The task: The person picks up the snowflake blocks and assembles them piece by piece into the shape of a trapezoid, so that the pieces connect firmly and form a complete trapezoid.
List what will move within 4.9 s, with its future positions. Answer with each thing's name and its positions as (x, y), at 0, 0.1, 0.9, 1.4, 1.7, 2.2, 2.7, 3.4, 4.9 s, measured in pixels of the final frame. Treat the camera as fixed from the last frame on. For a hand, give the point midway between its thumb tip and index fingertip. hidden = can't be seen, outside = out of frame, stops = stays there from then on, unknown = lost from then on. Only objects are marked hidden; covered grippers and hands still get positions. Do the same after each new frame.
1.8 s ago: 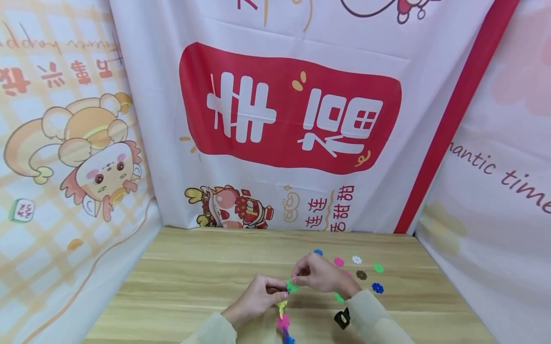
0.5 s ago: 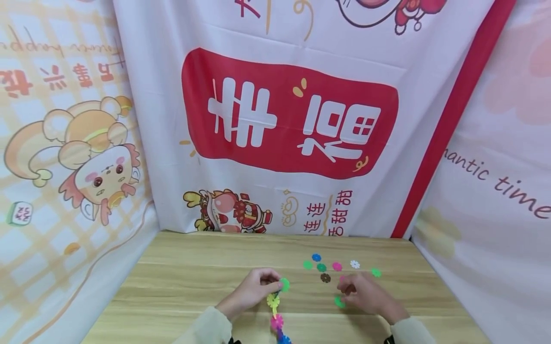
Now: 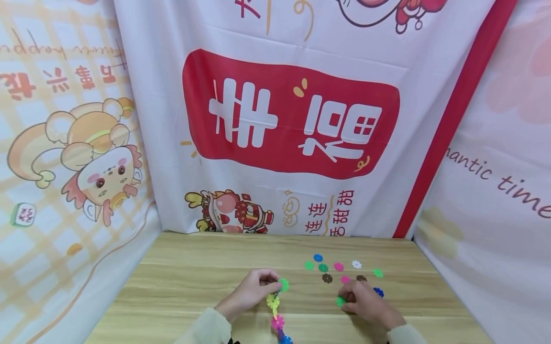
light green snowflake block: (341, 301) (341, 301) (331, 296) (307, 277) (298, 279) (289, 282) (287, 285) (289, 284) (285, 284)
right hand: (336, 302) (336, 303) (327, 292) (304, 276) (296, 277) (288, 282) (287, 284) (290, 283) (307, 268)

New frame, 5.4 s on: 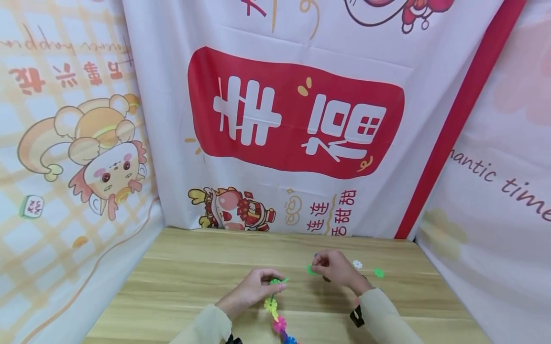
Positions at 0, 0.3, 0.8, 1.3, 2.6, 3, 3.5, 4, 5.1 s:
light green snowflake block: (311, 270) (306, 272) (296, 277) (294, 280) (289, 287) (282, 286) stops
brown snowflake block: (326, 278) (326, 278) (326, 278) (326, 278) (326, 278) (326, 278) (327, 278) (327, 277) (295, 283)
right hand: (308, 268) (303, 269) (294, 275) (293, 278) (308, 267) (322, 274) (322, 278) (323, 279) (293, 283)

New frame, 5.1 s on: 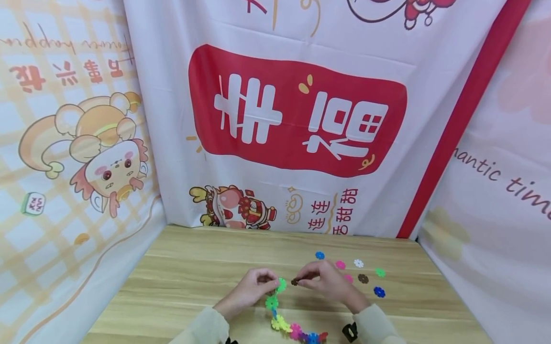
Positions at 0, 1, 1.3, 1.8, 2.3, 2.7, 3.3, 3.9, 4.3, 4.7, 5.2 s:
brown snowflake block: (294, 282) (287, 281) (286, 282) stops
dark green snowflake block: (324, 265) (324, 265) (324, 265) (324, 265) (324, 265) (323, 266) (321, 266) (304, 275) (296, 279) (293, 278) (290, 274)
right hand: (292, 282) (286, 282) (283, 283) (313, 267) (320, 263) (319, 265) (316, 268) (299, 274) (291, 277) (287, 277) (285, 273)

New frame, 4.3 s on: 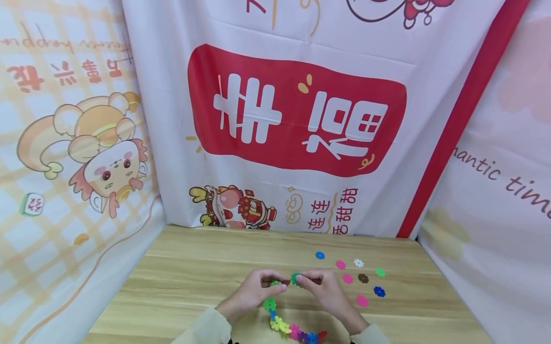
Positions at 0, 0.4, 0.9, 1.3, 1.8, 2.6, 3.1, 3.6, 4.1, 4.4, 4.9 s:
brown snowflake block: (286, 282) (286, 281) (283, 283) (280, 284) (277, 286) (273, 287) stops
dark green snowflake block: (296, 279) (293, 278) (290, 274) (288, 277) (284, 276) (280, 277) stops
pink snowflake block: (348, 279) (348, 279) (348, 279) (348, 279) (348, 279) (348, 280) (333, 278) (307, 271) (294, 276) (289, 276) (289, 275)
right hand: (291, 277) (287, 277) (285, 273) (285, 276) (333, 265) (341, 280) (330, 276) (304, 271) (292, 277) stops

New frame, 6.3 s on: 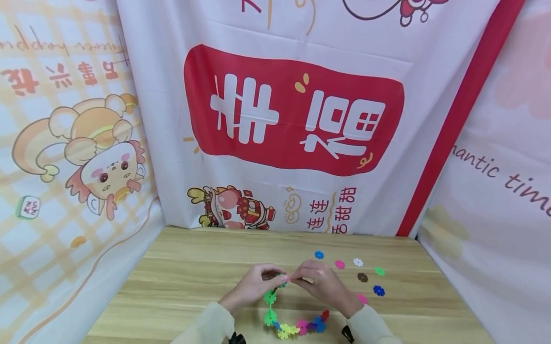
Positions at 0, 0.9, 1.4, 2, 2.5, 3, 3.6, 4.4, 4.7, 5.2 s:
dark green snowflake block: (282, 283) (278, 279) (277, 280) (278, 280) (278, 280) (278, 280) (279, 281) (277, 292) (273, 293) (270, 294)
pink snowflake block: (339, 264) (339, 264) (338, 263) (334, 267) (311, 271) (300, 279) (296, 279) (293, 282) (287, 282) (284, 281)
right hand: (286, 281) (331, 260) (334, 263) (333, 264) (310, 268) (297, 276) (294, 276) (291, 274) (308, 252) (320, 248)

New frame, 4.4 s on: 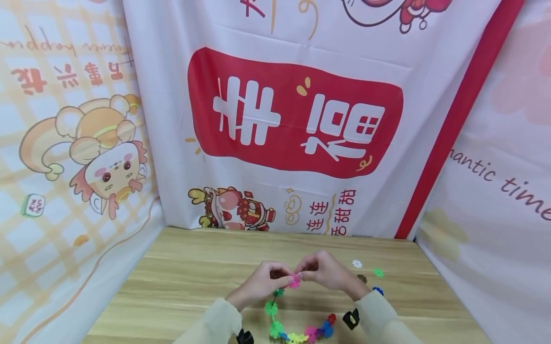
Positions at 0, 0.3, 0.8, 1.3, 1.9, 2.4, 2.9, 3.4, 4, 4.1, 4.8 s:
light blue snowflake block: (318, 255) (318, 255) (318, 255) (317, 256) (323, 263) (321, 268) (306, 275) (296, 277) stops
right hand: (292, 274) (308, 253) (320, 250) (312, 255) (319, 259) (319, 264) (305, 272) (294, 274) stops

